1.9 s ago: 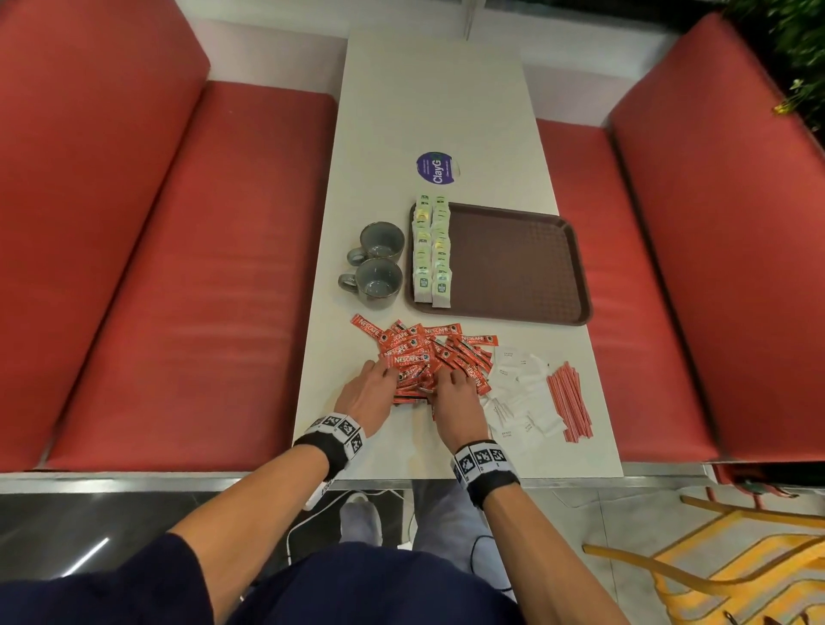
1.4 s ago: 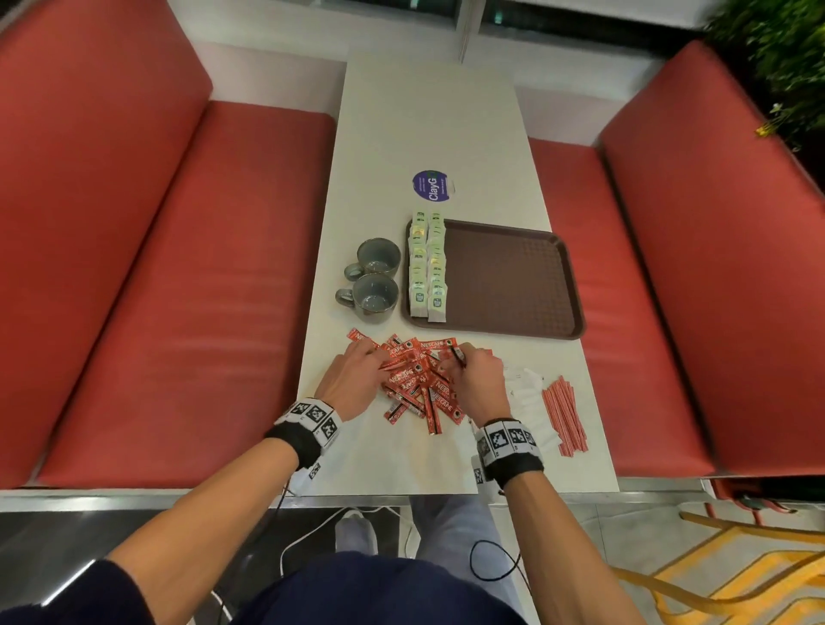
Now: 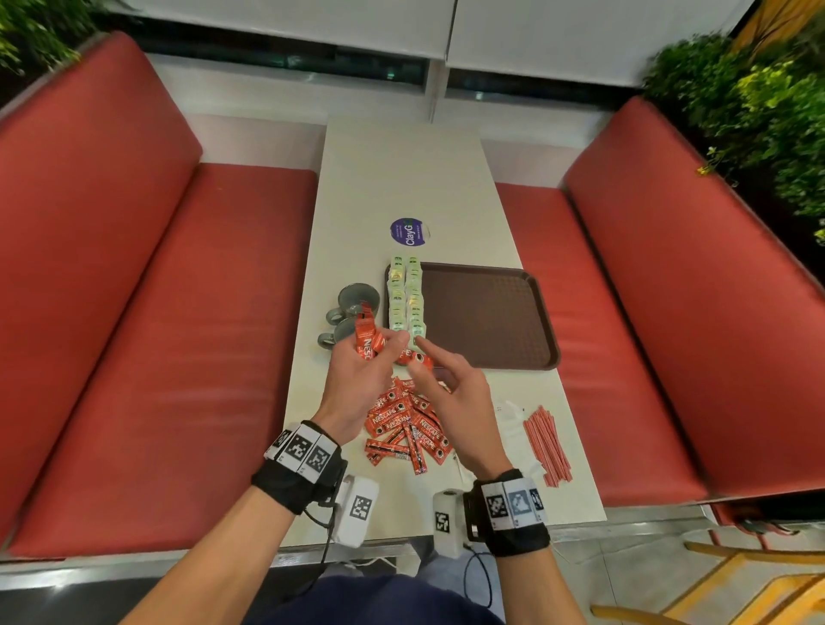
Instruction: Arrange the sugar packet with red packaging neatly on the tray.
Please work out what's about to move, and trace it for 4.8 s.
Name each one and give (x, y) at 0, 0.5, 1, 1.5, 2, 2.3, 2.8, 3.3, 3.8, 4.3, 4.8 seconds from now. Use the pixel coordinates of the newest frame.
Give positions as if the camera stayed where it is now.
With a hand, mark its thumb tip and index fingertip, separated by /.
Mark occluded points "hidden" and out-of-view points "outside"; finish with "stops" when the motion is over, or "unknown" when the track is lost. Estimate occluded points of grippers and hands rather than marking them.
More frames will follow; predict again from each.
red Nescafe sachet: hidden (396, 340) (440, 301) (456, 269) (440, 274) (433, 273) (429, 272) (440, 271) stops
bunch of red Nescafe sachets: (367, 338) (382, 333) (391, 294) (396, 290) (397, 294) (396, 302) (391, 302) (403, 296) (413, 305) (419, 275) (401, 275)
left hand: (401, 332)/(404, 336) (425, 339)/(420, 341) (421, 288)/(426, 295) (417, 288)/(414, 290) (416, 296)/(416, 298) (414, 303)/(414, 304) (409, 304)/(409, 304) (410, 295)/(419, 292) (426, 306)/(429, 308) (431, 274)/(431, 284) (423, 270)/(416, 271)
right hand: (418, 361)/(421, 337) (439, 351)/(436, 349) (469, 315)/(467, 316) (473, 273)/(474, 268) (456, 268)/(463, 263) (440, 279)/(436, 278) (436, 278)/(432, 275) (428, 258)/(425, 272) (454, 280)/(450, 290) (439, 281)/(448, 284) (467, 287)/(464, 280)

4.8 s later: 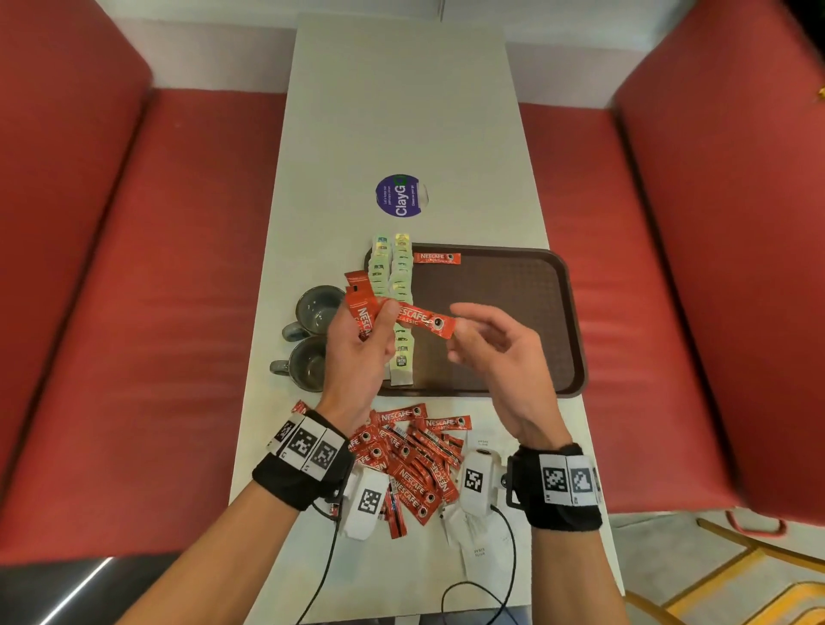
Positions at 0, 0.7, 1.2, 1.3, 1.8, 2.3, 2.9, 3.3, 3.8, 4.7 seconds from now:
red Nescafe sachet: (423, 320) (413, 308) (453, 272) (451, 267) (435, 261) (433, 259) stops
red Nescafe sachet: hidden hidden hidden hidden hidden hidden (395, 322) (430, 308) (431, 305) (442, 269)
bunch of red Nescafe sachets: (362, 307) (373, 309) (366, 301) (370, 307) (376, 318) (377, 323) (376, 304) (381, 301) (370, 288) (357, 307)
left hand: (392, 303)/(387, 294) (415, 307)/(413, 303) (387, 295)/(393, 291) (388, 304)/(393, 300) (387, 321)/(398, 311) (387, 323)/(398, 310) (386, 311)/(398, 298) (395, 308)/(404, 292) (395, 283)/(402, 278) (380, 318)/(379, 325)
right hand: (458, 329)/(454, 312) (446, 318)/(445, 314) (480, 283)/(478, 277) (475, 273)/(473, 270) (459, 261)/(460, 261) (438, 266)/(461, 252) (424, 247)/(426, 268) (435, 297)/(432, 303) (443, 310)/(439, 310) (461, 269)/(464, 269)

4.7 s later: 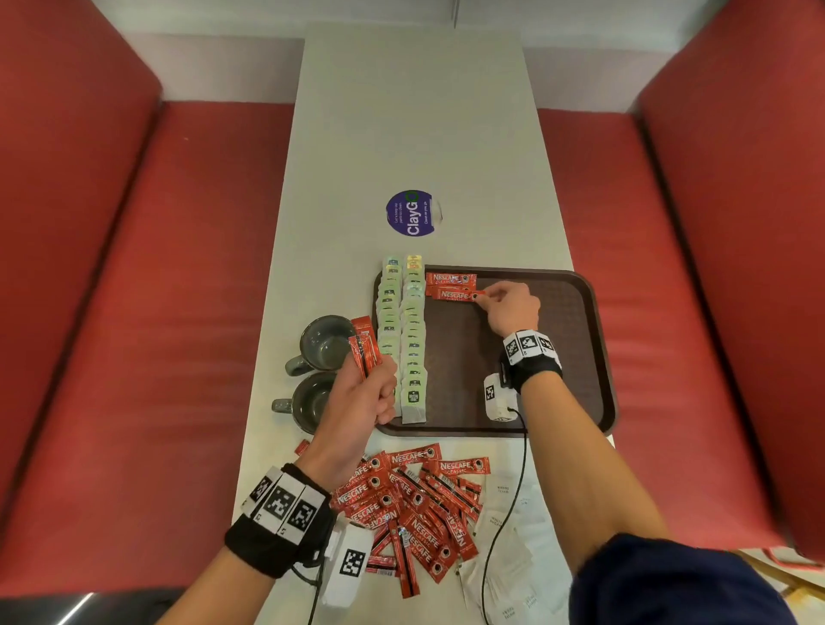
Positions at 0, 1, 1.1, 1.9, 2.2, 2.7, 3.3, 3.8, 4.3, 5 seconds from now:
red Nescafe sachet: hidden hidden hidden (427, 372) (431, 387) (403, 364) (468, 313) (455, 299) (451, 304) (448, 296)
bunch of red Nescafe sachets: (365, 348) (367, 355) (369, 355) (391, 376) (371, 393) (358, 370) (365, 364) hidden hidden hidden
left hand: (390, 360)/(390, 367) (390, 368)/(392, 363) (391, 368)/(395, 365) (423, 379)/(430, 388) (420, 401)/(420, 403) (418, 374)/(412, 352) (391, 362)/(391, 369) (388, 379)/(388, 394) (392, 385)/(388, 404) (393, 380)/(394, 393)
right hand: (478, 294)/(481, 295) (449, 293)/(478, 288) (447, 292)/(477, 288) (433, 345)/(428, 352) (436, 364)/(455, 358) (437, 389)/(437, 383) (496, 322)/(500, 316) (479, 303)/(481, 304) (457, 306)/(482, 295) (446, 301)/(479, 287)

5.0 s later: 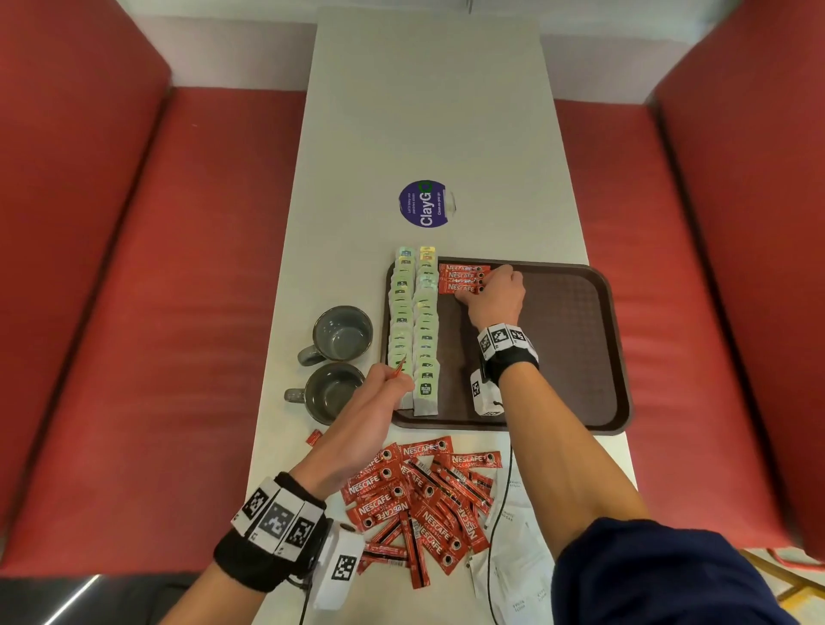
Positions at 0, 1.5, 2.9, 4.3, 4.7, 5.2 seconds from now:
red Nescafe sachet: hidden (440, 368) (464, 294) stops
left hand: (410, 371)/(411, 385) (417, 376)/(412, 360) (480, 332)/(456, 298) (445, 449)/(450, 455) (311, 487)/(336, 450) (334, 488)/(340, 468)
right hand: (459, 293)/(493, 280) (473, 366)/(473, 359) (490, 289)/(490, 291) (459, 428)/(462, 431) (424, 535)/(458, 476) (386, 511)/(372, 455)

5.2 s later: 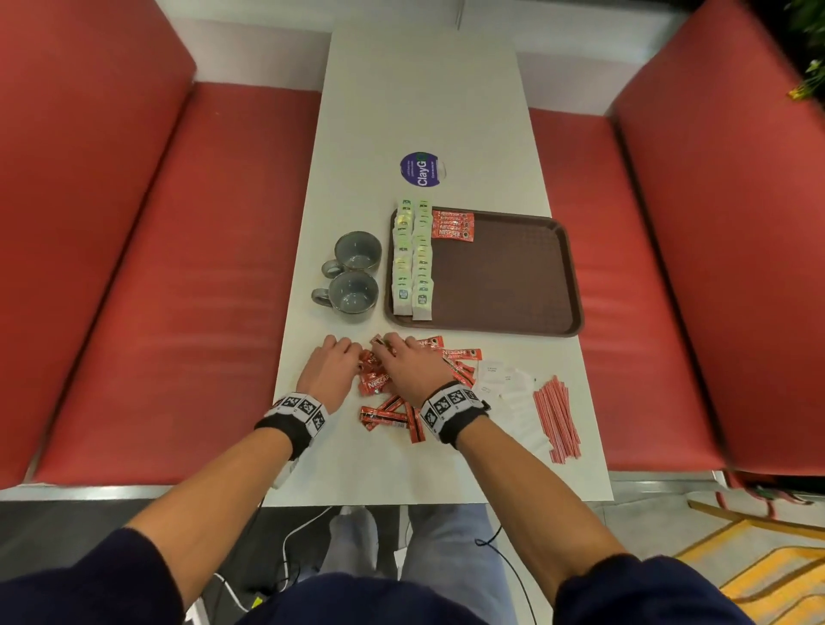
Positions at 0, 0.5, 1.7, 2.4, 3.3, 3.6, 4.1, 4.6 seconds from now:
red Nescafe sachet: hidden hidden hidden (453, 281) (456, 242) (454, 245) (452, 242) (447, 242)
bunch of red Nescafe sachets: hidden (353, 341) (419, 303) (411, 277) (399, 247) (403, 246) (414, 246) (415, 255)
left hand: (349, 370)/(354, 356) (357, 350)/(355, 351) (445, 290)/(443, 312) (442, 277)/(432, 288) (421, 242)/(415, 249) (425, 241)/(420, 248) (435, 243)/(427, 248) (436, 251)/(427, 258)
right hand: (391, 384)/(380, 342) (415, 335)/(424, 336) (448, 279)/(448, 286) (446, 274)/(447, 275) (473, 246)/(473, 245) (473, 247)/(472, 248) (473, 234)/(475, 229) (445, 237)/(470, 233)

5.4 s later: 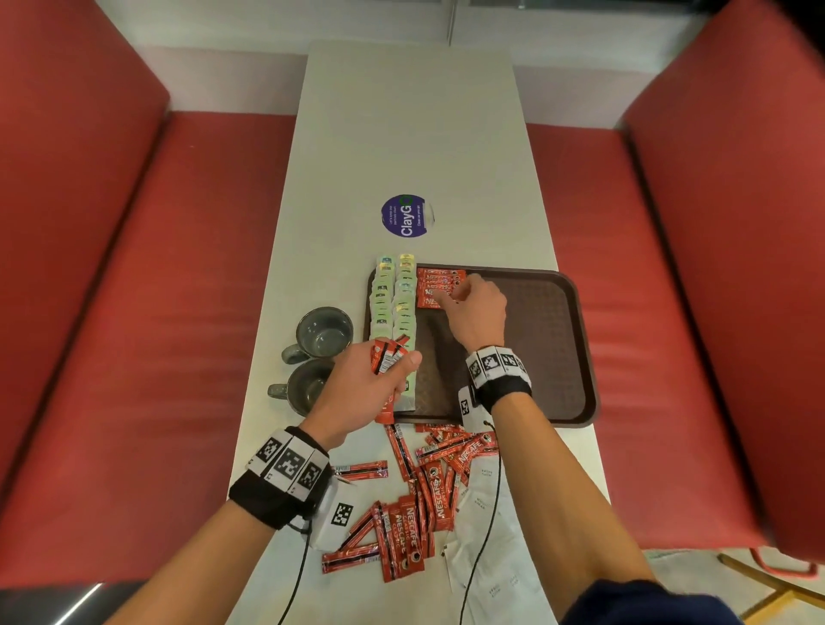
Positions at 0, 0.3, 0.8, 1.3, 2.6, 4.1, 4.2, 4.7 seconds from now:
red Nescafe sachet: hidden hidden (444, 407) (482, 403) (445, 313) stops
bunch of red Nescafe sachets: (389, 362) (387, 393) (374, 451) (398, 415) (431, 350) (451, 330) (451, 321) (417, 425)
left hand: (416, 350)/(408, 371) (430, 393)/(419, 380) (417, 442)/(429, 452) (443, 417)/(437, 421) (424, 356)/(429, 344) (435, 338)/(436, 311) (448, 335)/(444, 316) (459, 447)/(458, 433)
right hand: (438, 291)/(456, 297) (432, 350)/(423, 352) (484, 393)/(476, 403) (453, 417)/(464, 406) (465, 312)/(465, 311) (470, 291)/(477, 295) (473, 291)/(473, 297) (447, 413)/(449, 423)

